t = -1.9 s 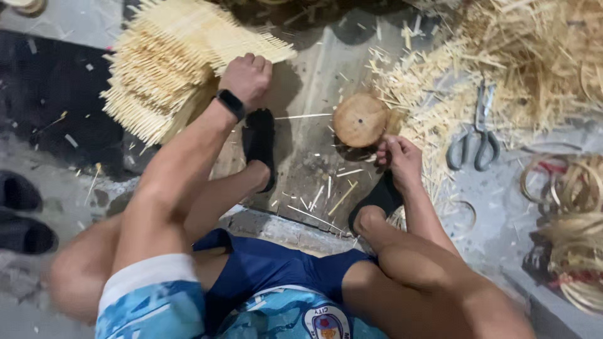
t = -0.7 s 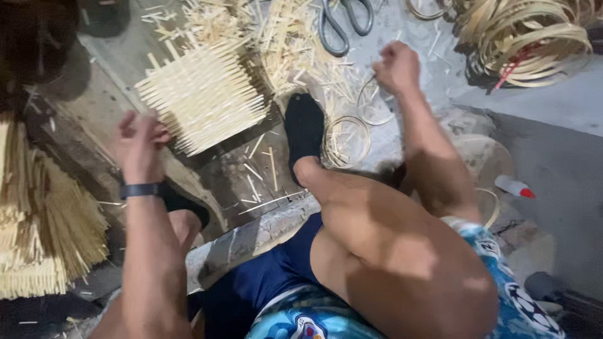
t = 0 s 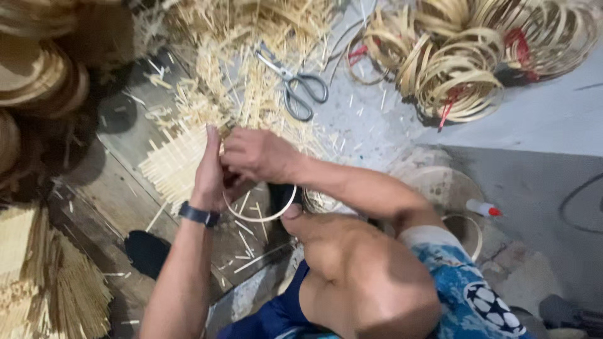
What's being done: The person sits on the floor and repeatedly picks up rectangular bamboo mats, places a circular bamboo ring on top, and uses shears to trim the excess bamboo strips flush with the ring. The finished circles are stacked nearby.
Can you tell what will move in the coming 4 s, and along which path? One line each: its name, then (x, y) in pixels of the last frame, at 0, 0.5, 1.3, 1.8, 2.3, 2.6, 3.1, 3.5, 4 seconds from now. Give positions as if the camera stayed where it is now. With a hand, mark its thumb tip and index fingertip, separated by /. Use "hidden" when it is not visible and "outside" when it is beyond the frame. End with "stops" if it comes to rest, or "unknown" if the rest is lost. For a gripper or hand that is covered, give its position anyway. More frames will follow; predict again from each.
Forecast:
woven bamboo mat: (184, 168) (184, 168) (184, 168) (184, 168) (184, 168) (184, 168) (202, 166) (189, 157) (185, 160)
thin bamboo ring: (259, 186) (214, 176) (130, 185) (187, 160) (198, 156) (200, 161) (206, 164) (195, 155) (193, 157)
left hand: (202, 131)/(233, 160) (154, 156)/(178, 164) (128, 142)/(136, 148) (182, 157)/(179, 155) (178, 162)/(172, 161) (178, 160)/(173, 159) (180, 165)/(174, 164) (177, 124)/(176, 120) (185, 122)/(183, 118)
right hand: (237, 167)/(233, 160) (225, 145)/(222, 142) (211, 126)/(211, 122) (232, 129)/(233, 121) (228, 128)/(227, 127) (223, 133)/(225, 128) (224, 138)/(225, 131) (211, 167)/(216, 178) (216, 160)/(221, 170)

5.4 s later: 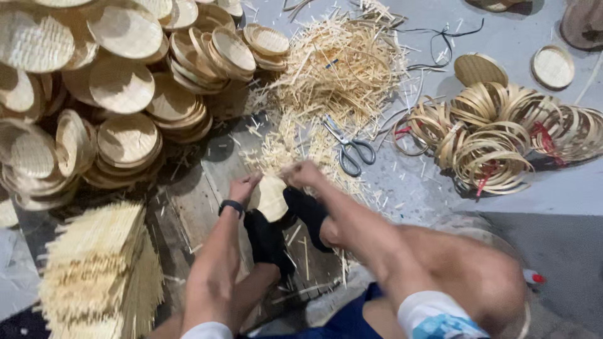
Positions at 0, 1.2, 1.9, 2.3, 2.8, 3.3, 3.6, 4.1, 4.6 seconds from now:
woven bamboo mat: (271, 198) (286, 185) (288, 190) (287, 191) (283, 193) (286, 193) (290, 192) (291, 195) (288, 199)
thin bamboo ring: (272, 198) (287, 190) (290, 193) (289, 194) (286, 197) (288, 196) (292, 194) (292, 197) (289, 200)
grey-handled metal shears: (348, 147) (372, 168) (330, 177) (329, 176) (324, 174) (329, 177) (323, 178) (329, 178) (328, 176)
small speckled weight block: hidden (289, 191) (293, 193) (291, 194) (287, 194) (291, 194) (295, 194) (293, 200) (292, 203)
left hand: (261, 176)/(259, 176) (285, 205)/(280, 181) (308, 203)/(284, 178) (304, 206)/(290, 177) (301, 203)/(276, 184) (300, 205)/(279, 184) (300, 209)/(289, 183) (301, 212)/(296, 189) (300, 217)/(301, 194)
right hand: (286, 170)/(294, 175) (378, 187)/(381, 179) (339, 183)/(346, 172) (338, 179)/(342, 169) (334, 182)/(340, 168) (340, 184)/(346, 171) (334, 184)/(341, 170) (336, 183)/(341, 170) (337, 183)/(346, 169)

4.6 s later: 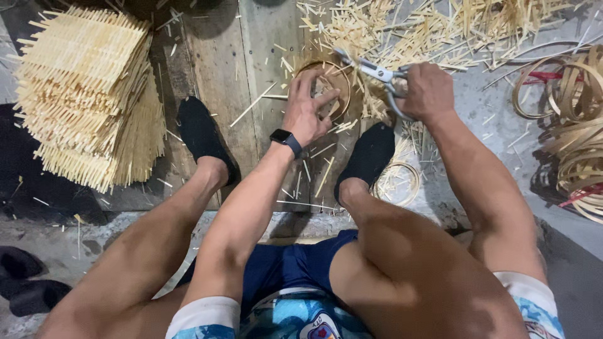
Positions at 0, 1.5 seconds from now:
woven bamboo mat: (320, 92) (333, 102)
thin bamboo ring: (320, 91) (333, 102)
grey-handled metal shears: (384, 76) (464, 57)
small speckled weight block: (323, 97) (330, 108)
left hand: (325, 121)/(339, 93) (317, 87)/(297, 66)
right hand: (392, 92)/(414, 78) (444, 88)/(471, 69)

